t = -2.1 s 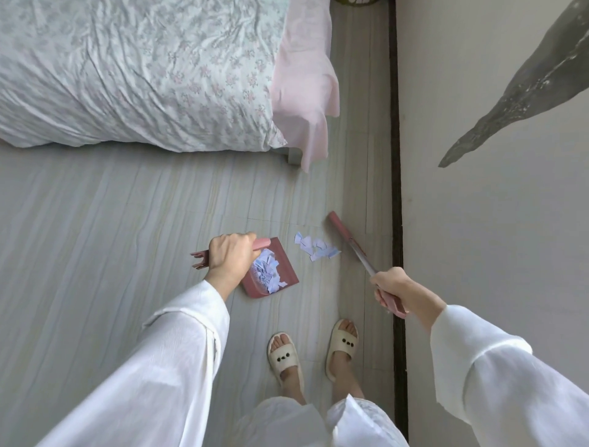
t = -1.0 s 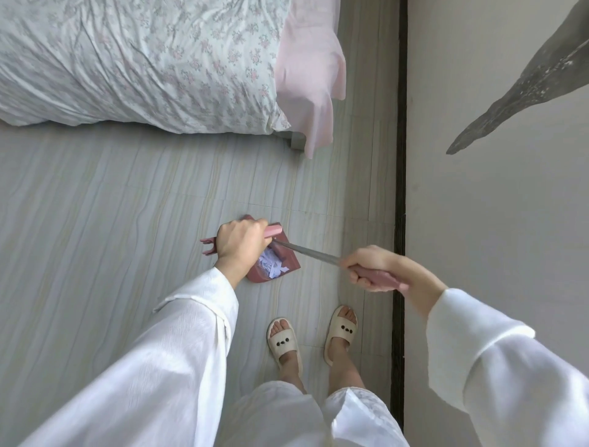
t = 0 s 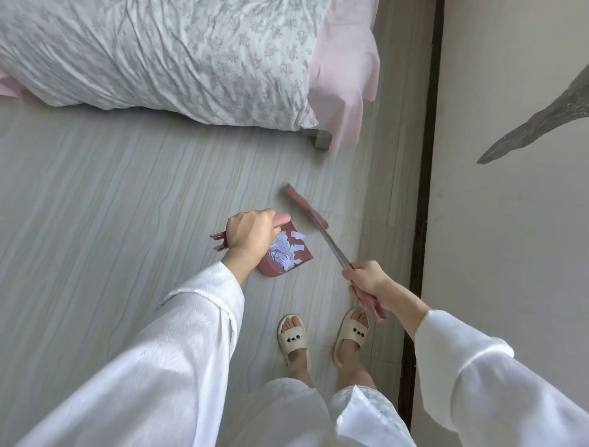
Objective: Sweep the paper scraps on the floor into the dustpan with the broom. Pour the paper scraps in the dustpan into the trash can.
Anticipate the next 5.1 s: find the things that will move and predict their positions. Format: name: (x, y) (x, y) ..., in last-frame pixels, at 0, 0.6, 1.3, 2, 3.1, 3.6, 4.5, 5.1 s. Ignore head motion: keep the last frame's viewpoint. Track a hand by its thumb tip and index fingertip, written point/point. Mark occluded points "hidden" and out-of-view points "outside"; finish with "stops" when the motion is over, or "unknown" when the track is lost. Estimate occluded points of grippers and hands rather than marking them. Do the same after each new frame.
pink broom with metal handle: (335, 249) (317, 238) (220, 159) outside outside outside outside outside
pink long-handled dustpan: (283, 251) (273, 248) (192, 201) outside outside outside outside outside
pale purple paper scraps: (286, 251) (275, 249) (193, 198) outside outside outside outside outside
left hand: (273, 225)/(264, 222) (270, 225)/(262, 214) (165, 165)/(155, 185) outside outside outside outside outside
right hand: (347, 276)/(347, 279) (350, 255)/(350, 262) (252, 170)/(261, 178) outside outside outside outside outside

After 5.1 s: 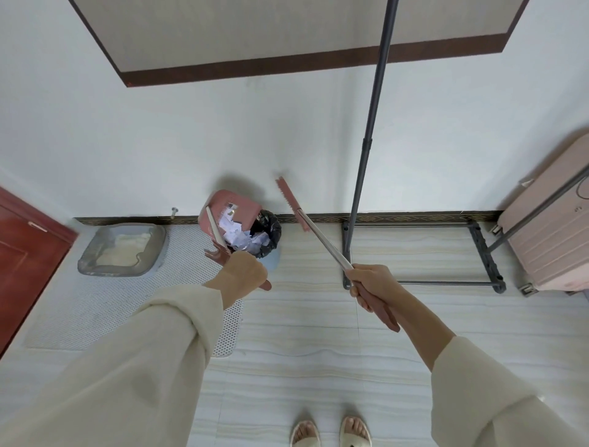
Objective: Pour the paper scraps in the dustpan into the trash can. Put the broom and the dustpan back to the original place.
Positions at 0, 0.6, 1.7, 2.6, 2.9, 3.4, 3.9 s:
pink broom with metal handle: (329, 247) (336, 254) (342, 207) (375, 241) (336, 219) (307, 153) (308, 127)
pink long-handled dustpan: (229, 217) (243, 222) (263, 207) (294, 310) (264, 266) (272, 219) (285, 201)
pale purple paper scraps: (242, 233) (253, 247) stops
left hand: (251, 269)/(251, 271) (250, 266)/(251, 269) (236, 119)/(231, 136) (303, 180)/(300, 187) (296, 184)/(295, 184) (292, 168)/(293, 172) (296, 165)/(302, 169)
right hand: (347, 276)/(355, 281) (353, 284)/(360, 287) (360, 193)/(372, 195) (357, 170)/(366, 188) (347, 178)/(352, 188) (316, 126)/(320, 133) (308, 115)/(310, 119)

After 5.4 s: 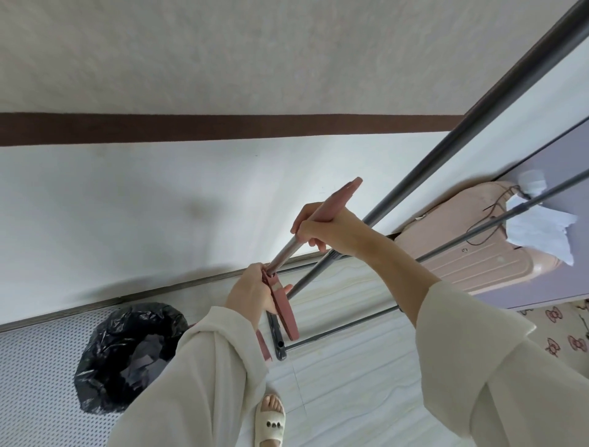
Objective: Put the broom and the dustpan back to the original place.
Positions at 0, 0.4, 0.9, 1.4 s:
pink broom with metal handle: (287, 251) (255, 234) (202, 198) (177, 209)
pink long-handled dustpan: (264, 343) (245, 333) (205, 308) (187, 347)
left hand: (271, 272)/(274, 274) (238, 242)/(256, 260) (214, 223)/(218, 232) (95, 172)/(91, 163)
right hand: (301, 232)/(301, 240) (262, 204)/(270, 218) (207, 162)/(210, 170) (171, 126)/(175, 130)

